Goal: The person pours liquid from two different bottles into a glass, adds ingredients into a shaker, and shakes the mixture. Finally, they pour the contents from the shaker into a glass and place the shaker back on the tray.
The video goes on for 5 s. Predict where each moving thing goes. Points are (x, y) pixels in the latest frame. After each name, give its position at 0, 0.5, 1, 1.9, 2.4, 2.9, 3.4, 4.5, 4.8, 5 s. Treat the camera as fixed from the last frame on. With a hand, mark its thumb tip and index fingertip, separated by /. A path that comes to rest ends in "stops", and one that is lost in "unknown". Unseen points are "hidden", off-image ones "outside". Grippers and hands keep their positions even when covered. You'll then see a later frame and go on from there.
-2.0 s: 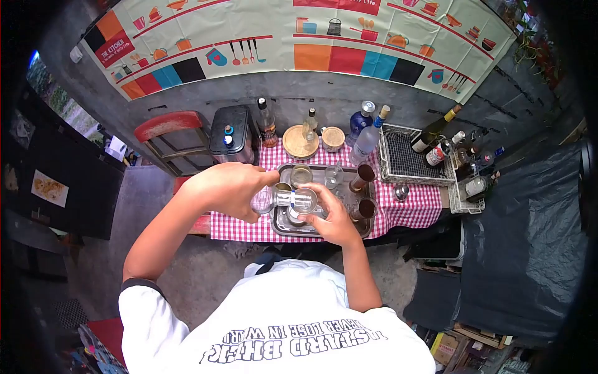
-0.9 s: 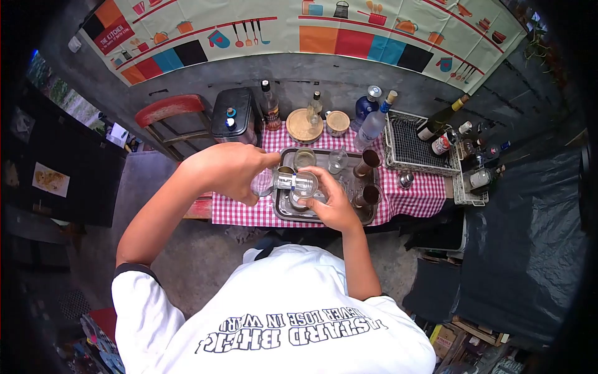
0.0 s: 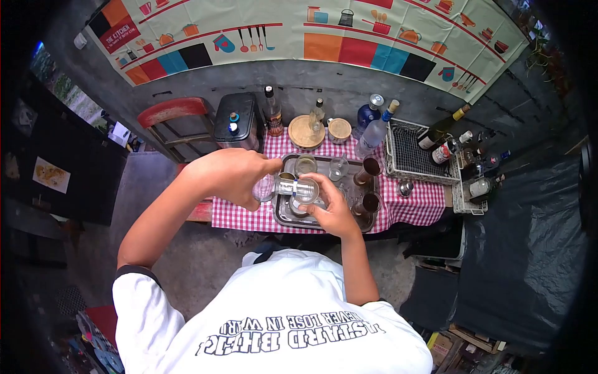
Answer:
clear glass bottle: (269, 188) (263, 182) (215, 189) (194, 190) (187, 193) (202, 195) (242, 207) (267, 220) stops
clear shot glass: (306, 191) (308, 188) (295, 186) (290, 182) (289, 179) (285, 180) (315, 205) (296, 214) stops
left hand: (248, 207)/(268, 173) (254, 207)/(267, 174) (229, 200)/(216, 180) (202, 201)/(196, 181) (197, 203)/(190, 185) (212, 206)/(205, 185) (253, 219)/(244, 196) (267, 238)/(269, 208) (263, 238)/(266, 207) (262, 238)/(265, 207)
right hand: (300, 209)/(302, 178) (300, 205)/(305, 174) (287, 197)/(294, 177) (288, 189)/(297, 174) (285, 186)/(293, 172) (280, 188)/(288, 170) (305, 215)/(314, 195) (296, 230)/(296, 202) stops

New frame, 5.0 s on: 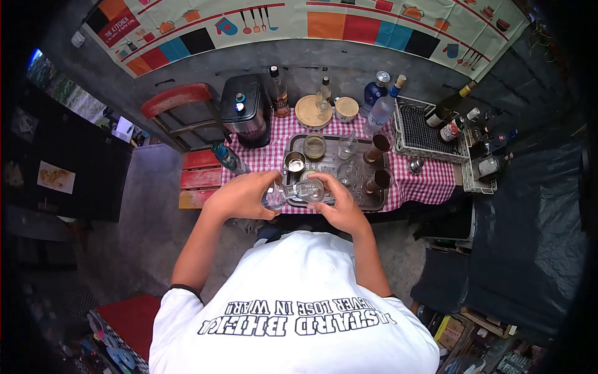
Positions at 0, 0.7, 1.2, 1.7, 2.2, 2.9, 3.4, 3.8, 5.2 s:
clear glass bottle: (277, 196) (273, 193) (255, 182) (226, 170) (207, 157) (192, 152) (186, 156) (182, 159) (191, 158)
clear shot glass: (312, 191) (308, 189) (292, 180) (263, 171) (242, 162) (226, 158) (219, 163) (213, 166) (219, 162)
left hand: (274, 214)/(277, 182) (265, 213)/(269, 183) (247, 200)/(252, 172) (214, 186)/(226, 156) (192, 171)/(207, 146) (175, 167)/(190, 141) (171, 170)/(185, 146) (167, 171)/(182, 148) (177, 170)/(193, 146)
right hand: (311, 207)/(311, 177) (305, 206)/(306, 178) (291, 195)/(290, 168) (262, 186)/(260, 159) (243, 177)/(241, 149) (226, 174)/(225, 147) (217, 178)/(219, 152) (211, 181)/(212, 154) (215, 178)/(218, 150)

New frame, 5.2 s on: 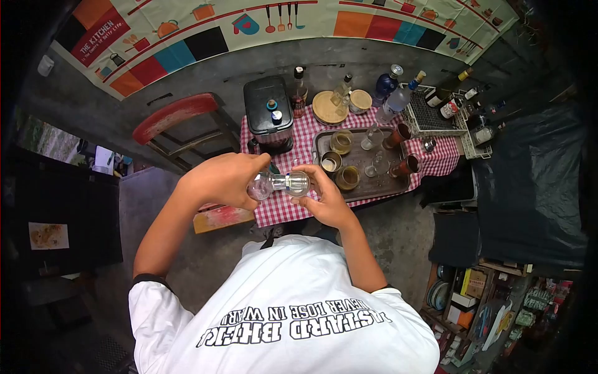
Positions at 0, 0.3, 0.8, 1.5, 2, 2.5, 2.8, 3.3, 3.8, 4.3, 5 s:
clear glass bottle: (264, 185) (283, 181) (312, 178) (341, 180) (355, 189) (359, 197) (355, 201) (334, 202) (287, 202) (243, 200) (229, 189)
clear shot glass: (298, 183) (315, 180) (335, 177) (353, 177) (363, 183) (366, 187) (361, 188) (346, 188) (314, 190) (281, 190) (271, 184)
left hand: (251, 203)/(261, 171) (265, 201)/(272, 167) (289, 201)/(293, 165) (319, 202)/(319, 169) (333, 210)/(332, 176) (338, 217)/(334, 182) (335, 220)/(332, 185) (316, 223)/(311, 189) (273, 223)/(271, 189) (235, 220)/(235, 189) (225, 210)/(226, 178)
right hand: (296, 201)/(293, 170) (315, 197)/(312, 167) (338, 192)/(331, 163) (357, 192)/(350, 165) (365, 199)/(359, 172) (369, 202)/(361, 176) (366, 203)/(356, 178) (350, 203)/(339, 178) (318, 206)/(308, 178) (287, 206)/(274, 178) (266, 203)/(265, 169)

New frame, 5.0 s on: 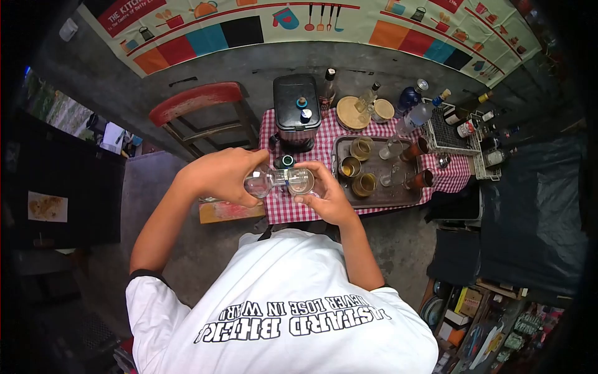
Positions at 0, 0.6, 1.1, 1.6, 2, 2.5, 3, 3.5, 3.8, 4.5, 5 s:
clear glass bottle: (263, 181) (287, 168) (325, 181) (319, 167) stops
clear shot glass: (301, 181) (336, 181) (371, 185) (364, 167) (362, 160) (368, 166) (335, 192) (318, 191) stops
left hand: (253, 203)/(256, 169) (307, 191)/(295, 160) (336, 188)/(324, 172) (329, 168)/(312, 157) (326, 166)/(310, 155) (325, 176)/(299, 163) (306, 214)/(296, 195) (282, 217)/(277, 197) (278, 213)/(274, 196) (286, 220)/(282, 211) (339, 231)/(332, 227)
right hand: (294, 200)/(297, 166) (328, 199)/(334, 168) (364, 195)/(369, 176) (362, 176)/(361, 160) (362, 169)/(360, 153) (363, 176)/(366, 159) (332, 203)/(338, 188) (316, 195)/(323, 183) (320, 201)/(328, 183) (379, 216)/(378, 210) (445, 178)/(447, 173)

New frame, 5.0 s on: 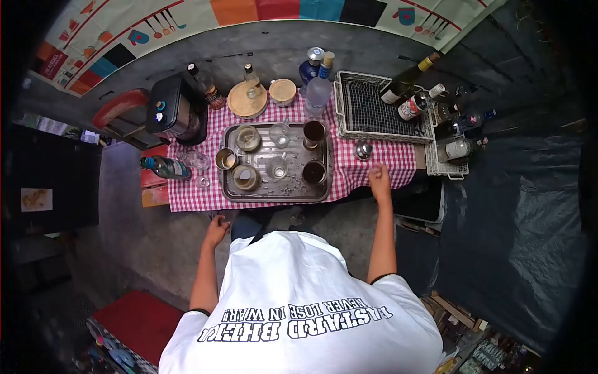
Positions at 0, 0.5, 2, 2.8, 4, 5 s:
steel cocktail shaker cup: (227, 159) (227, 159) (227, 159) (192, 174) (158, 182) (146, 186)
domed steel shaker lid: (363, 150) (364, 151) (254, 190) (207, 173) (145, 175) (146, 175)
left hand: (229, 223)/(225, 218) (248, 222)/(243, 217) (233, 171)/(223, 147) (207, 192)/(192, 156) (178, 199)/(165, 156) (172, 203)/(162, 155)
right hand: (367, 172)/(372, 164) (361, 156)/(370, 148) (280, 194)/(264, 179) (224, 179)/(232, 157) (158, 195)/(162, 146) (153, 202)/(157, 150)

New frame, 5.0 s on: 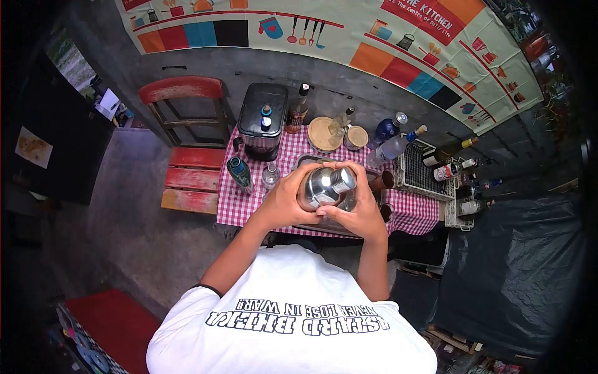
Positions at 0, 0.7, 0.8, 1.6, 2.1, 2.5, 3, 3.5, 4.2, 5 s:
steel cocktail shaker cup: (312, 194) (352, 192) (359, 196) (416, 218) (426, 232) (428, 224) (434, 230) (441, 230) (442, 221) (441, 242)
domed steel shaker lid: (330, 184) (364, 179) (368, 183) (412, 195) (426, 208) (429, 199) (435, 207) (440, 212) (440, 208) (445, 224)
left hand: (322, 217)/(322, 168) (365, 216)/(353, 160) (373, 216)/(359, 164) (427, 219)/(418, 184) (441, 241)/(438, 199) (445, 218)/(436, 193) (454, 232)/(448, 200) (457, 236)/(457, 204) (460, 227)/(454, 197) (453, 258)/(457, 211)
right hand: (317, 212)/(339, 164) (358, 221)/(376, 154) (363, 233)/(377, 165) (400, 234)/(415, 196) (406, 250)/(417, 204) (408, 234)/(431, 200) (412, 241)/(426, 204) (418, 233)/(444, 207) (416, 227)/(444, 204) (424, 257)/(436, 215)

